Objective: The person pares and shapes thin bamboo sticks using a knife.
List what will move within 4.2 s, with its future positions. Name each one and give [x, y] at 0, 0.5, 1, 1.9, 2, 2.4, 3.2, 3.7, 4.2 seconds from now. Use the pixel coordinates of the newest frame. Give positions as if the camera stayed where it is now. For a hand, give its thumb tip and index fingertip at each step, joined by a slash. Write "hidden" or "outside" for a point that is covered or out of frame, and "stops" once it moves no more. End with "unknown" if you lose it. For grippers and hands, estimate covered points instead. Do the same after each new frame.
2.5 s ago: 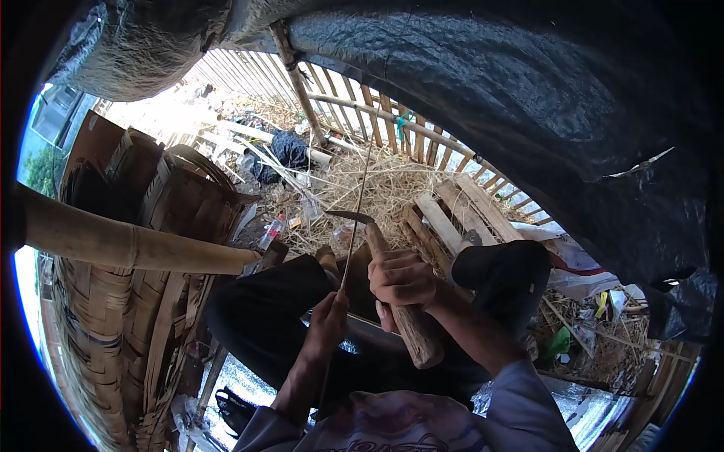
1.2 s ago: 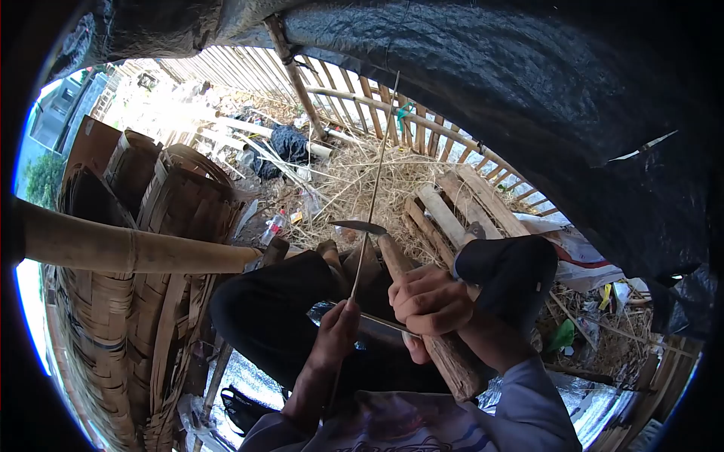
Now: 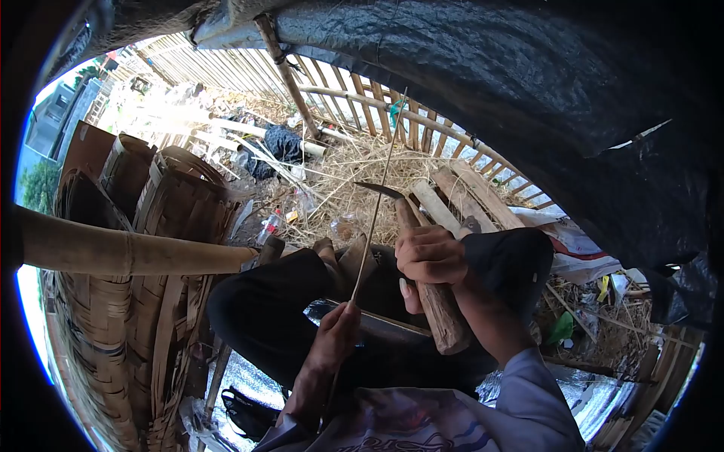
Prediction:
curved knife with wooden handle: [408, 220] [420, 204] [430, 208] [431, 212] [435, 201] [425, 223] [421, 223] [428, 220] [426, 210]
right hand: [407, 284]/[414, 280] [431, 224]/[440, 217] [486, 152]/[484, 160] [484, 160]/[481, 170] [491, 162]/[487, 172] [470, 166]/[469, 178] [473, 170]/[469, 183] [468, 172]/[468, 184] [476, 171]/[472, 183]

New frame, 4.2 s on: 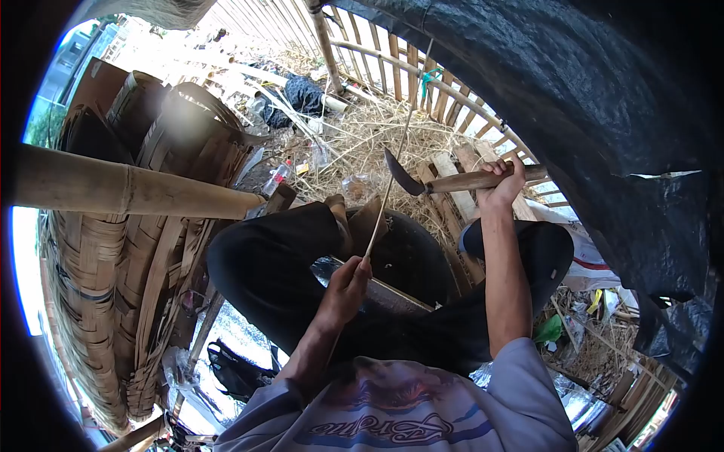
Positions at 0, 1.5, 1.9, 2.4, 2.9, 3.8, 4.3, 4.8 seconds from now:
curved knife with wooden handle: [457, 182] [455, 190] [447, 206] [446, 208] [444, 210] [467, 190] stops
thin bamboo stick: [380, 215] [384, 220] [380, 231] [380, 230] [376, 233] [373, 240] [291, 228] [201, 94]
left hand: [366, 262]/[370, 278] [369, 262]/[371, 277] [371, 262]/[374, 278] [372, 259]/[376, 275] [368, 256]/[374, 273] [360, 266]/[369, 284] [295, 258]/[311, 257] [194, 58]/[217, 52]
right hand: [514, 154]/[508, 164] [507, 152]/[501, 167] [502, 156]/[495, 169] [498, 159]/[492, 174] [495, 160]/[488, 175] [536, 169]/[524, 179] stops

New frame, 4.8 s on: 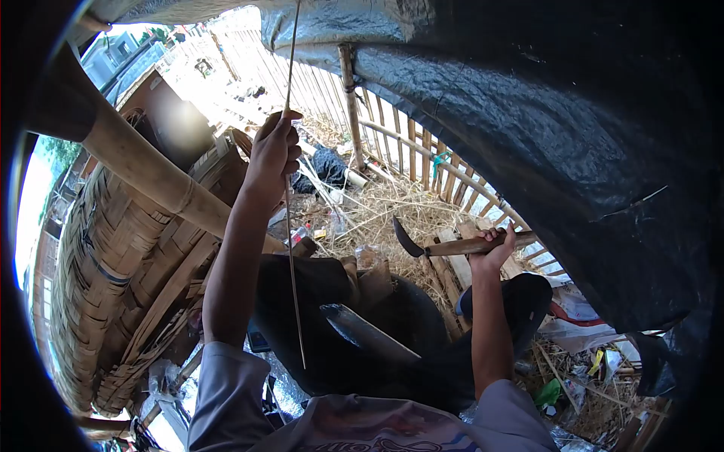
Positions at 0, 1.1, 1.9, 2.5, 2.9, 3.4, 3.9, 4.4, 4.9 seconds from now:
curved knife with wooden handle: [456, 247] [455, 247] [472, 206] [436, 219] [413, 225] [407, 218] [397, 228] [397, 231] [389, 239]
thin bamboo stick: [285, 141] [372, 193] [377, 178] [385, 163] [329, 163] [335, 167] [330, 178] [321, 180] [320, 184]
left hand: [286, 116]/[300, 118] [376, 207]/[378, 203] [378, 220]/[374, 219] [380, 227]/[375, 212] [321, 81]/[350, 76] [313, 85]/[335, 111] [299, 91]/[324, 116] [287, 95]/[308, 121] [285, 93]/[304, 120]
right hand: [512, 222]/[502, 234] [511, 219]/[502, 228] [552, 195]/[549, 190] [487, 188]/[494, 184] [459, 190]/[471, 184] [462, 203]/[472, 194] [431, 203]/[450, 202] [456, 230]/[463, 221] [432, 224]/[445, 220]

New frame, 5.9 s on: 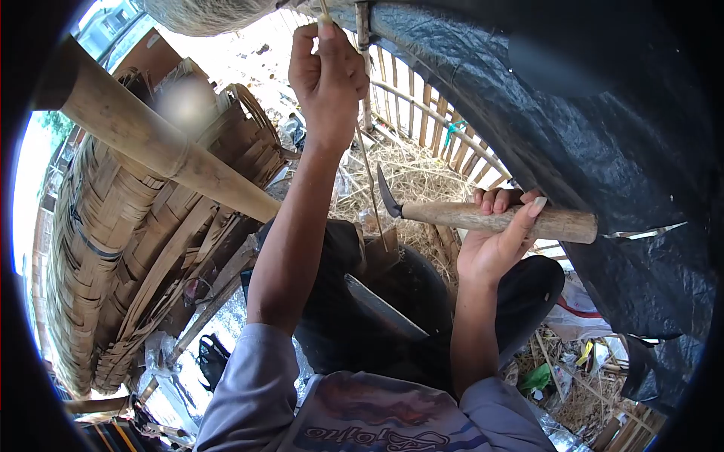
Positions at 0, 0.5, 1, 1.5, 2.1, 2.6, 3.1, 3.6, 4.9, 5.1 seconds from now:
curved knife with wooden handle: [458, 215] [489, 224] [495, 234] [488, 237] [432, 248] [414, 252] [409, 255] [404, 251] [414, 252] [413, 254]
thin bamboo stick: [356, 124] [382, 88] [394, 106] [388, 130] [303, 194] [300, 256] [313, 280] stops
left hand: [327, 27]/[342, 47] [383, 80]/[387, 91] [395, 124]/[388, 126] [388, 146]/[386, 145] [331, 210]/[325, 208] [327, 250]/[316, 253] [332, 272]/[326, 277] stops
right hand: [542, 207]/[524, 199] [557, 210]/[550, 210] [542, 212]/[553, 210] [525, 211]/[534, 212] [443, 229]/[449, 231] [421, 248]/[424, 248] [414, 257]/[417, 256] [407, 256]/[410, 253] stops

